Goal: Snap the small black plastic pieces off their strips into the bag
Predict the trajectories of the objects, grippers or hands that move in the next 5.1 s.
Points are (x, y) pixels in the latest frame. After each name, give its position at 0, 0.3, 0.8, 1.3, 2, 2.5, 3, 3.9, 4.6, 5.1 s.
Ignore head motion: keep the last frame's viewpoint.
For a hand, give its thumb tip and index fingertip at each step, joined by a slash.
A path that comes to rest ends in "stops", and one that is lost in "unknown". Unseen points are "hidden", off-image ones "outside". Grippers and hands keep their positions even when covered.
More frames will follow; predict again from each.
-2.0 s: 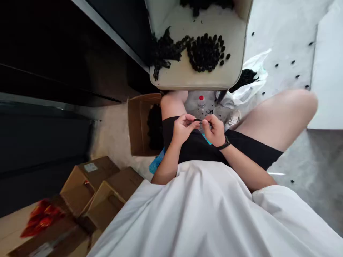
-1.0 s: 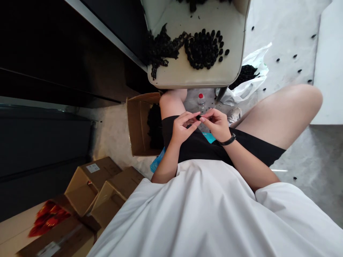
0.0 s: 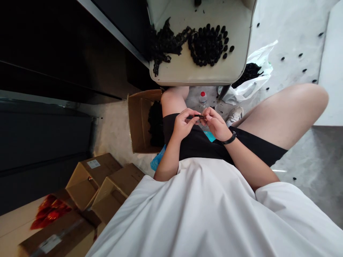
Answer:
small black plastic piece with trim: (197, 116) (186, 113) (186, 114) (187, 115) (192, 113) (194, 111) (186, 77) hidden (201, 115) (199, 120)
left hand: (199, 118)/(199, 115) (189, 114)/(189, 111) (189, 118)/(184, 112) (189, 117)/(183, 114) (194, 115)/(192, 111) (194, 113)/(191, 108) (188, 77)/(185, 75) (184, 76)/(185, 77) (202, 117)/(199, 116) (199, 117)/(197, 121)
right hand: (206, 116)/(207, 120) (220, 105)/(221, 112) (204, 118)/(206, 116) (209, 112)/(208, 112) (206, 114)/(211, 107) (203, 116)/(206, 112) (200, 118)/(203, 115) (197, 118)/(200, 117) (198, 118)/(201, 114) (200, 118)/(201, 114)

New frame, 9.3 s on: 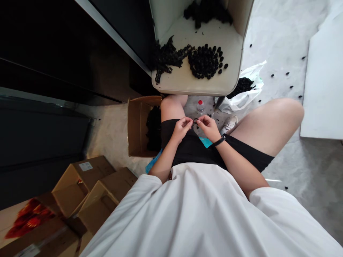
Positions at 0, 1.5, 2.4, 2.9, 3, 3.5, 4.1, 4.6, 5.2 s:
long black plastic strip of pieces: (221, 14) (221, 14) (221, 14) (220, 15) (221, 12) outside outside (203, 92) (221, 98)
left hand: (194, 121)/(192, 122) (180, 86)/(181, 86) (206, 115)/(196, 121) (203, 108)/(195, 117) (203, 108)/(195, 117) (203, 108)/(197, 118) (190, 102)/(193, 106) (201, 117)/(210, 103) (217, 118)/(214, 121)
right hand: (195, 120)/(198, 123) (198, 120)/(200, 123) (214, 92)/(215, 99) (219, 26)/(224, 13) (220, 23)/(225, 13) outside outside (195, 93)/(189, 75) unknown

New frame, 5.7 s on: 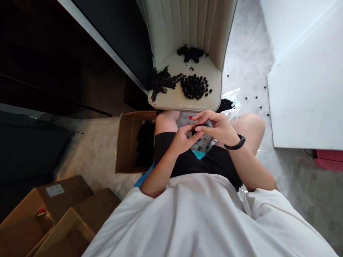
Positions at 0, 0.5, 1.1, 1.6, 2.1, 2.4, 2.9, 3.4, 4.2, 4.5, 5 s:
long black plastic strip of pieces: (197, 129) (200, 130) (200, 130) (198, 133) (198, 128) (197, 130) (193, 128) (190, 129) (187, 128) (184, 127) (188, 129)
left hand: (203, 133)/(202, 130) (203, 135)/(201, 136) (195, 130)/(193, 141) (197, 128)/(194, 139) (197, 128)/(195, 136) (194, 129)/(194, 136) (194, 130)/(189, 140) (192, 130)/(187, 139) (188, 128)/(189, 136) (185, 128)/(184, 137) (192, 132)/(187, 141)
right hand: (195, 130)/(198, 126) (203, 123)/(205, 135) (201, 124)/(205, 133) (201, 125)/(202, 133) (197, 129)/(199, 132) (192, 135)/(202, 135) (195, 130)/(201, 137) (193, 130)/(195, 134) (196, 129)/(193, 132) (195, 131)/(194, 130) (197, 124)/(198, 130)

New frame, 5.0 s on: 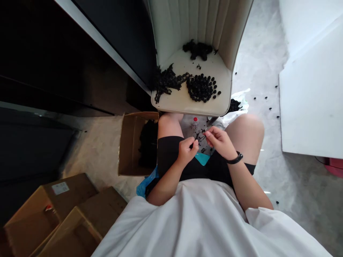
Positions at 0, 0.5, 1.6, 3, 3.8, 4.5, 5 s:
long black plastic strip of pieces: (196, 141) (198, 137) (197, 157) (202, 91) (212, 84) (210, 93) (212, 88)
left hand: (198, 140)/(192, 148) (202, 138)/(196, 147) (204, 165)/(203, 148) (207, 66)/(205, 63) (218, 79)/(214, 79) (220, 80)/(210, 99) (220, 81)/(206, 92)
right hand: (205, 132)/(205, 137) (198, 132)/(203, 137) (203, 132)/(200, 128) (225, 88)/(219, 85) (218, 79)/(216, 92) (216, 79)/(216, 95) (219, 78)/(220, 94)

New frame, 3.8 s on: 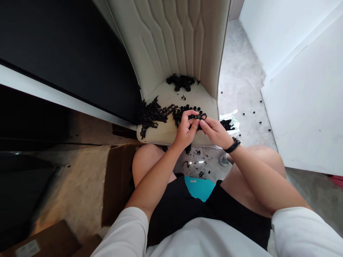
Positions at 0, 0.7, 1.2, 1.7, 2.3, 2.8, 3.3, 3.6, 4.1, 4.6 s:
long black plastic strip of pieces: (195, 123) (194, 132) (195, 127) (198, 129) (218, 130) (218, 138) (212, 131) (209, 130) (203, 131) (204, 132)
left hand: (199, 119)/(196, 115) (201, 121)/(196, 135) (202, 122)/(190, 129) (198, 123)/(197, 136) (189, 118)/(190, 114) (190, 115)/(193, 111) (201, 125)/(209, 128) (208, 133)/(208, 130) (209, 132)/(204, 133) (208, 129)/(203, 137)
right hand: (199, 121)/(200, 129) (197, 121)/(201, 132) (201, 120)/(205, 130) (202, 121)/(206, 133) (236, 118)/(238, 128) (228, 131)/(235, 141) (221, 123)/(229, 134) (215, 121)/(219, 133) (204, 124)/(213, 135) (201, 124)/(207, 137)

